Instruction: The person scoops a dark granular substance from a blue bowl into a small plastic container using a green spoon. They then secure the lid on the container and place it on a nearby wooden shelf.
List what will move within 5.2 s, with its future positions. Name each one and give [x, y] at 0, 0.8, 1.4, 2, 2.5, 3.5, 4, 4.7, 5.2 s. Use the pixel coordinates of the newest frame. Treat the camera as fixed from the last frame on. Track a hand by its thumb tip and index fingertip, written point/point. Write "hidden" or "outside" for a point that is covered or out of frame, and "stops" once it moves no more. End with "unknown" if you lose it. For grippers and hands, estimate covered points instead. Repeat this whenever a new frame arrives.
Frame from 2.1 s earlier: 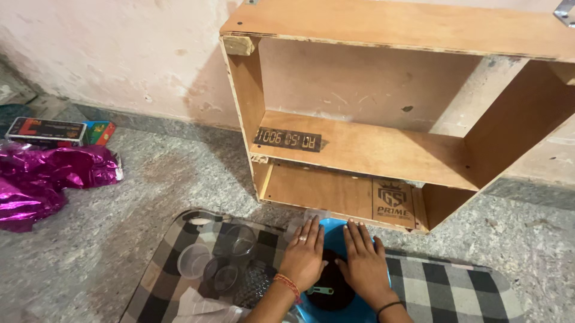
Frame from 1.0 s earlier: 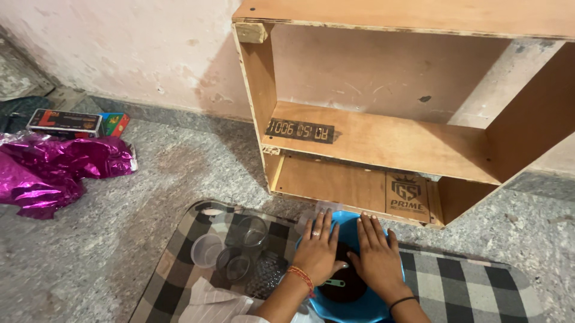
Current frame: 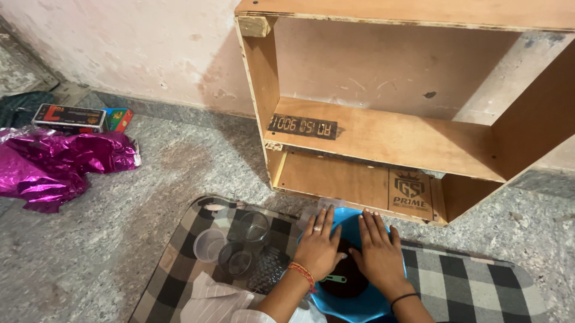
left hand: [344, 256]/[338, 224] [332, 249]/[337, 228] [330, 245]/[337, 224] [331, 247]/[338, 226] [332, 242]/[338, 227] [328, 240]/[337, 219] [330, 240]/[335, 223] [331, 239]/[336, 223] [290, 255]/[288, 253]
right hand: [352, 251]/[362, 214] [351, 251]/[356, 217] [354, 254]/[354, 226] [354, 254]/[354, 228] [353, 254]/[355, 228] [357, 262]/[354, 231] [357, 259]/[354, 226] [357, 258]/[356, 229] [347, 278]/[348, 278]

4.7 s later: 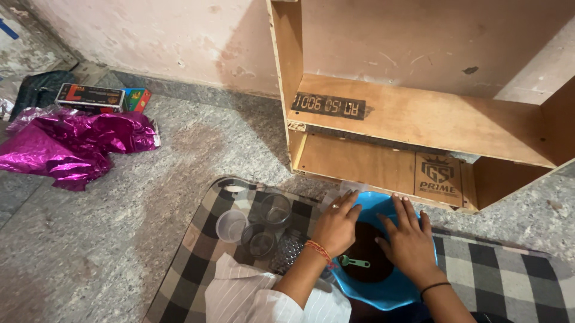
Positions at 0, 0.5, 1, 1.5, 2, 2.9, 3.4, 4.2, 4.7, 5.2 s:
small green spoon: [356, 262] [356, 262] [358, 254] [379, 232] hidden hidden hidden hidden [357, 262] [381, 252]
small translucent plastic container: hidden [315, 263] [308, 254] [312, 202] [365, 249] [378, 241] [362, 219] [364, 221] [361, 218] [357, 216]
left hand: [352, 221]/[358, 205] [308, 235]/[306, 233] [299, 240]/[295, 234] [297, 200]/[294, 191] [361, 249]/[365, 231] [375, 263]/[370, 212] [368, 237]/[351, 195] [369, 241]/[351, 198] [368, 236]/[348, 193] [366, 235]/[342, 190]
right hand: [378, 241]/[379, 212] [366, 260]/[367, 260] [366, 260]/[368, 258] [385, 234]/[381, 230] [379, 240]/[375, 239] [392, 221]/[394, 214] [374, 245]/[374, 246] [367, 252]/[364, 251] [366, 262]/[360, 259] [391, 247]/[384, 244]

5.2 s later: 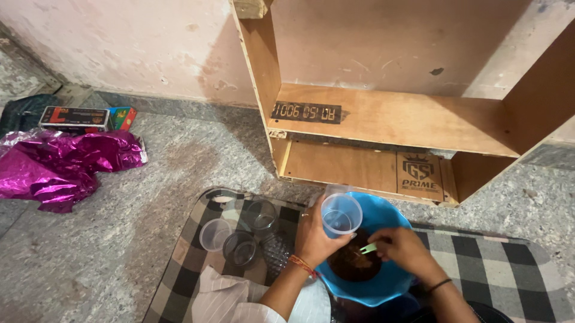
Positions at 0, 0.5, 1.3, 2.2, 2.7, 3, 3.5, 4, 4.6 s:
small green spoon: [367, 249] [394, 232] [364, 219] [371, 250] [372, 259] [373, 263] [354, 273] [363, 263] [389, 224]
small translucent plastic container: [341, 216] [344, 217] [351, 227] [347, 223] [349, 224] [349, 226] [349, 225] [348, 224] [350, 232]
left hand: [352, 234]/[325, 192] [352, 239]/[329, 195] [356, 250]/[335, 205] [354, 245]/[332, 201] [354, 247]/[333, 202] [354, 248]/[334, 203] [354, 247]/[334, 203] [354, 246]/[332, 201] [352, 256]/[340, 208]
right hand: [378, 244]/[371, 242] [414, 229]/[402, 226] [383, 225]/[379, 218] [382, 248]/[375, 245] [378, 256]/[381, 258] [378, 258]/[381, 262] [365, 268]/[357, 266] [374, 256]/[369, 255] [406, 227]/[401, 217]

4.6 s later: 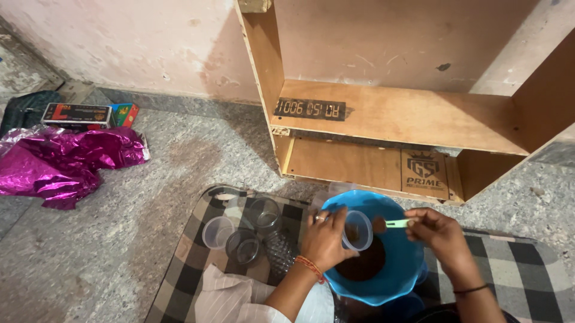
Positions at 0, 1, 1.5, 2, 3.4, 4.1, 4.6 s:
small green spoon: [394, 223] [372, 227] [378, 245] [380, 259] [382, 260] [371, 230] [368, 231]
right hand: [412, 226]/[406, 216] [392, 231]/[388, 223] [391, 242]/[388, 238] [389, 254]/[389, 256] [394, 254]/[387, 252] [388, 233]/[385, 227] [387, 236]/[384, 230]

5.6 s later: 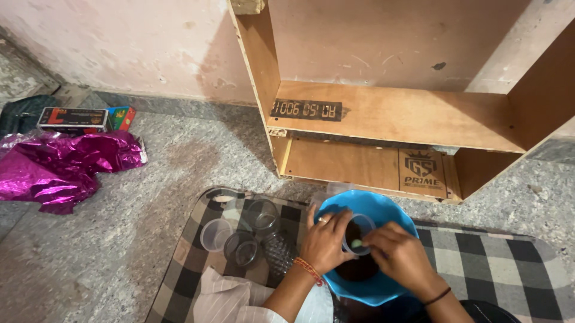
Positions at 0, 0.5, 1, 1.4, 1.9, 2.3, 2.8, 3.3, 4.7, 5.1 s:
small green spoon: [360, 243] [381, 215] [352, 266] [346, 270] [364, 264] [351, 267] [349, 274] [355, 271] [366, 228] [381, 235]
small translucent plastic container: [358, 234] [353, 225] [351, 222] [351, 222] [352, 224] [352, 223] [352, 225] [353, 223] [355, 229] [354, 224]
left hand: [356, 258]/[349, 211] [355, 247]/[340, 203] [358, 240]/[335, 200] [358, 240]/[335, 200] [356, 243]/[336, 201] [357, 242]/[336, 201] [357, 243]/[337, 202] [358, 242]/[337, 202] [357, 254]/[341, 208] [357, 246]/[337, 202]
right hand: [373, 249]/[366, 242] [401, 221]/[399, 217] [362, 266]/[358, 264] [356, 269]/[349, 264] [376, 255]/[371, 253] [362, 268]/[358, 268] [357, 275]/[347, 270] [365, 259]/[359, 259] [385, 232]/[383, 228] [393, 235]/[392, 228]

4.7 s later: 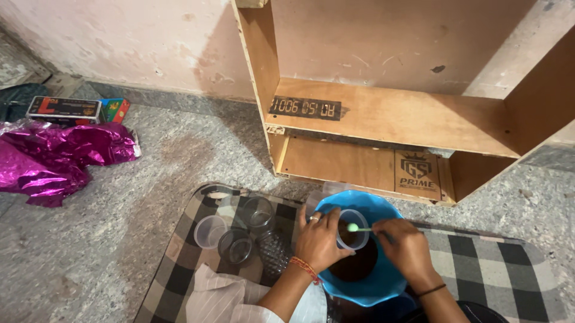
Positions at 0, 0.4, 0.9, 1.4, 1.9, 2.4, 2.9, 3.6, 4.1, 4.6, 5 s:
small green spoon: [361, 229] [376, 235] [337, 264] [334, 269] [351, 271] [374, 238] [358, 231] [379, 232] [356, 254] [352, 268] [363, 260]
small translucent plastic container: [350, 230] [349, 224] [349, 223] [349, 224] [348, 224] [348, 233] [348, 232] [350, 219] [345, 216] [348, 219] [348, 219]
left hand: [352, 254]/[336, 208] [352, 246]/[333, 202] [356, 242]/[334, 200] [354, 244]/[334, 201] [353, 244]/[333, 201] [348, 255]/[337, 210] [348, 255]/[335, 211] [362, 238]/[342, 203] [359, 234]/[337, 198] [360, 239]/[339, 200] [359, 240]/[336, 198]
right hand: [380, 232]/[378, 228] [388, 235]/[386, 228] [347, 269]/[344, 265] [346, 278]/[342, 277] [363, 265]/[359, 265] [391, 235]/[384, 233] [377, 234]/[375, 227] [391, 236]/[388, 230] [366, 254]/[361, 253] [360, 261]/[357, 258] [375, 252]/[370, 247]

